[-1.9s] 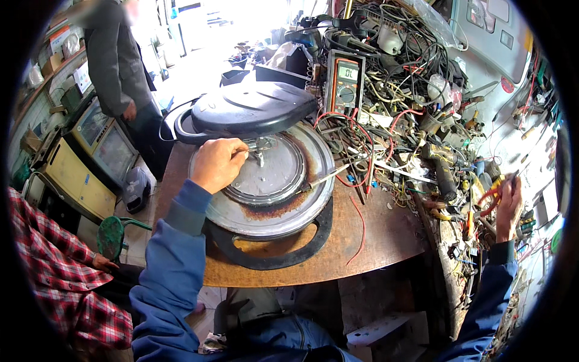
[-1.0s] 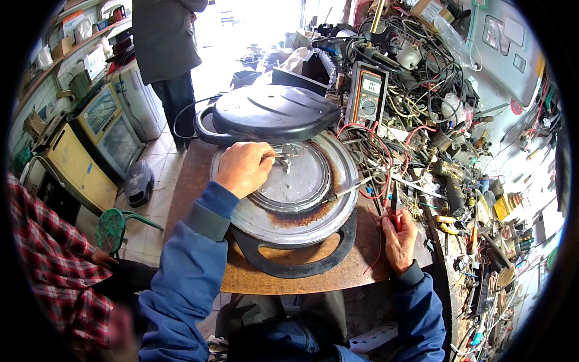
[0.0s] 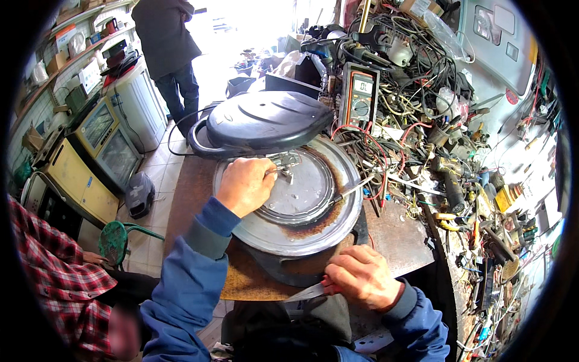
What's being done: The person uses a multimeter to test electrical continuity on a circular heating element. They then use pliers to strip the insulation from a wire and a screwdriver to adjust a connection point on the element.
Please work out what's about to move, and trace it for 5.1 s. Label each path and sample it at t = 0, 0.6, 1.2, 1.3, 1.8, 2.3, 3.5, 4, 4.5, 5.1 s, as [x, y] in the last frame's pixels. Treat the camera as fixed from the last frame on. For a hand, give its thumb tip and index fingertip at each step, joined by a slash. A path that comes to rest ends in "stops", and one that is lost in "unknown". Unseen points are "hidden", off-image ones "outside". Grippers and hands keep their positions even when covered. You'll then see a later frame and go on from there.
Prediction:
red-handled needle-nose pliers: [326, 288] [360, 205] [333, 182] [333, 181] [332, 180] [327, 182] [329, 180] [329, 179] [326, 195] [312, 192]
left hand: [273, 175]/[273, 170] [285, 180]/[283, 174] [283, 180]/[280, 175] [284, 180]/[281, 175] [285, 180]/[282, 176] [286, 186]/[279, 168] [314, 179]/[303, 173] [311, 175]/[302, 172] [273, 163]/[273, 160] [275, 177]/[277, 169]
right hand: [326, 288]/[330, 272] [356, 219]/[362, 221] [338, 190]/[348, 192] [339, 190]/[349, 192] [335, 189]/[344, 193] [326, 195]/[333, 189] [326, 193]/[336, 187] [327, 189]/[331, 189] [326, 204]/[336, 208] [315, 198]/[326, 199]

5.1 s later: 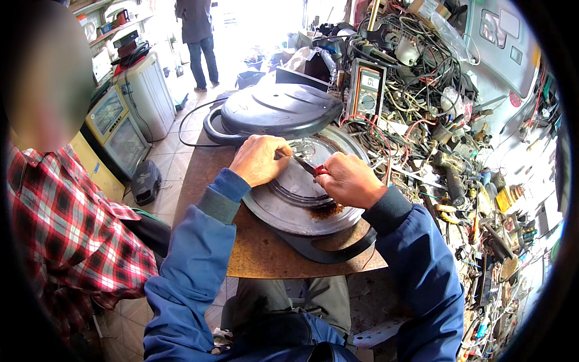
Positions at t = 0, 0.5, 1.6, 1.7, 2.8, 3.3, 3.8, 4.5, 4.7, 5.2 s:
red-handled needle-nose pliers: [318, 171] [319, 168] [319, 166] [319, 166] [404, 202] [392, 209] stops
left hand: [284, 158]/[287, 151] [284, 156]/[286, 150] [285, 156]/[286, 149] [285, 156]/[286, 149] [277, 140]/[276, 140] [275, 146]/[276, 143] [277, 147]/[279, 143] [278, 151]/[278, 148] [279, 152]/[279, 147] [292, 149]/[295, 142]
right hand: [321, 178]/[331, 180] [320, 177]/[330, 176] [323, 175]/[331, 173] [324, 175]/[332, 172] [399, 207]/[411, 208] [406, 180]/[413, 180] [386, 154]/[396, 173] [389, 163]/[395, 160] [389, 161]/[396, 160] [406, 148]/[404, 155]

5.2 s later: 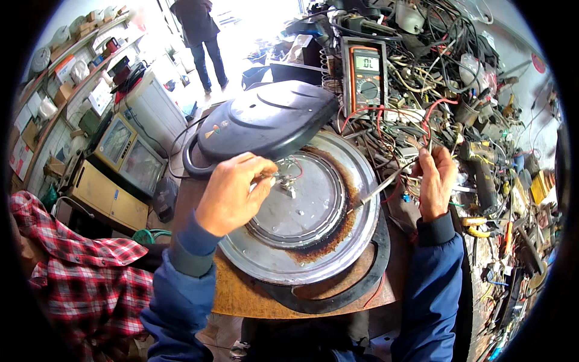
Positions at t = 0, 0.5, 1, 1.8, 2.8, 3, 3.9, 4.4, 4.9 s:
red-handled needle-nose pliers: [410, 235] [410, 235] [410, 235] [411, 232] [360, 152] [361, 158] [349, 159] stops
short sleeved wire with terminal: [273, 178] hidden hidden hidden [310, 161] [308, 160] [301, 155] stops
left hand: [270, 181]/[273, 170] [295, 174]/[286, 170] [301, 166]/[291, 164] [290, 172]/[289, 166] [305, 162]/[308, 156] [301, 155]/[305, 156] [297, 158]/[301, 154] stops
right hand: [423, 148]/[421, 157] [423, 146]/[424, 145] [425, 235]/[442, 225] [416, 250]/[427, 234] [359, 157]/[365, 147] [363, 162]/[367, 151] [362, 165]/[358, 141] [362, 164]/[361, 146] [362, 163]/[363, 150]

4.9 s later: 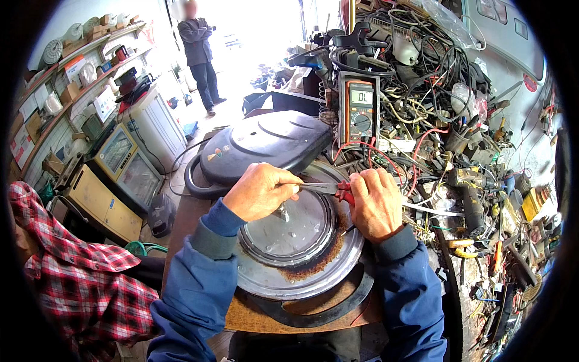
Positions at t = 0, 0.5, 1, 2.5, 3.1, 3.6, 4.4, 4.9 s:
red-handled needle-nose pliers: [342, 190] [342, 190] [353, 184] [339, 188] [337, 188] [336, 191] [389, 217] [414, 230]
left hand: [292, 187]/[299, 183] [292, 188]/[298, 184] [283, 189]/[291, 186] [291, 187]/[287, 186] [292, 188]/[288, 188] [293, 187]/[287, 187] [241, 193]/[245, 183] [224, 217]/[220, 223]
right hand: [352, 191]/[353, 179] [351, 192]/[352, 177] [364, 189]/[364, 174] [351, 193]/[353, 173] [351, 192]/[351, 171] [345, 194]/[352, 187] [414, 221]/[425, 220] [503, 243]/[504, 244]

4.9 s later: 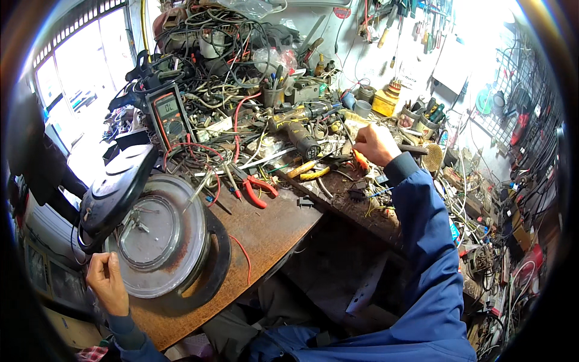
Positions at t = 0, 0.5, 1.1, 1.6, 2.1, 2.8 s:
orange-handled screwdriver: [359, 158] [353, 141] [365, 100] [96, 168] [119, 146] [360, 154]
short sleeved wire with terminal: hidden [119, 242] [114, 224] [110, 206] hidden hidden
left hand: [110, 255]/[111, 263] [120, 256]/[119, 261] [124, 252]/[122, 256] [116, 205]/[103, 175] [108, 196]/[104, 179] [82, 209]/[84, 205]
right hand: [356, 146]/[360, 146] [352, 150]/[352, 144] [368, 99]/[371, 92] [133, 142]/[128, 132] [161, 128]/[167, 114] [361, 132]/[363, 130]

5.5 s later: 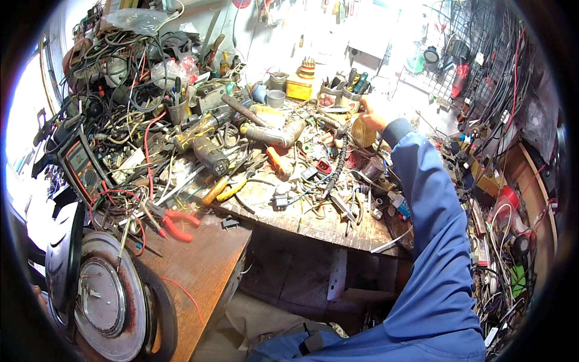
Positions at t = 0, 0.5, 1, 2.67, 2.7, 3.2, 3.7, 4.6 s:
red and black screwdriver: hidden hidden hidden [400, 134] [400, 126] [351, 123] [108, 142] [63, 259]
right hand: [362, 116]/[365, 105] [366, 126]/[368, 115] [380, 113]/[387, 118] [394, 145]/[399, 146] [396, 145]/[401, 145] [403, 121]/[405, 122] [87, 115]/[92, 102] [51, 255]/[58, 249]

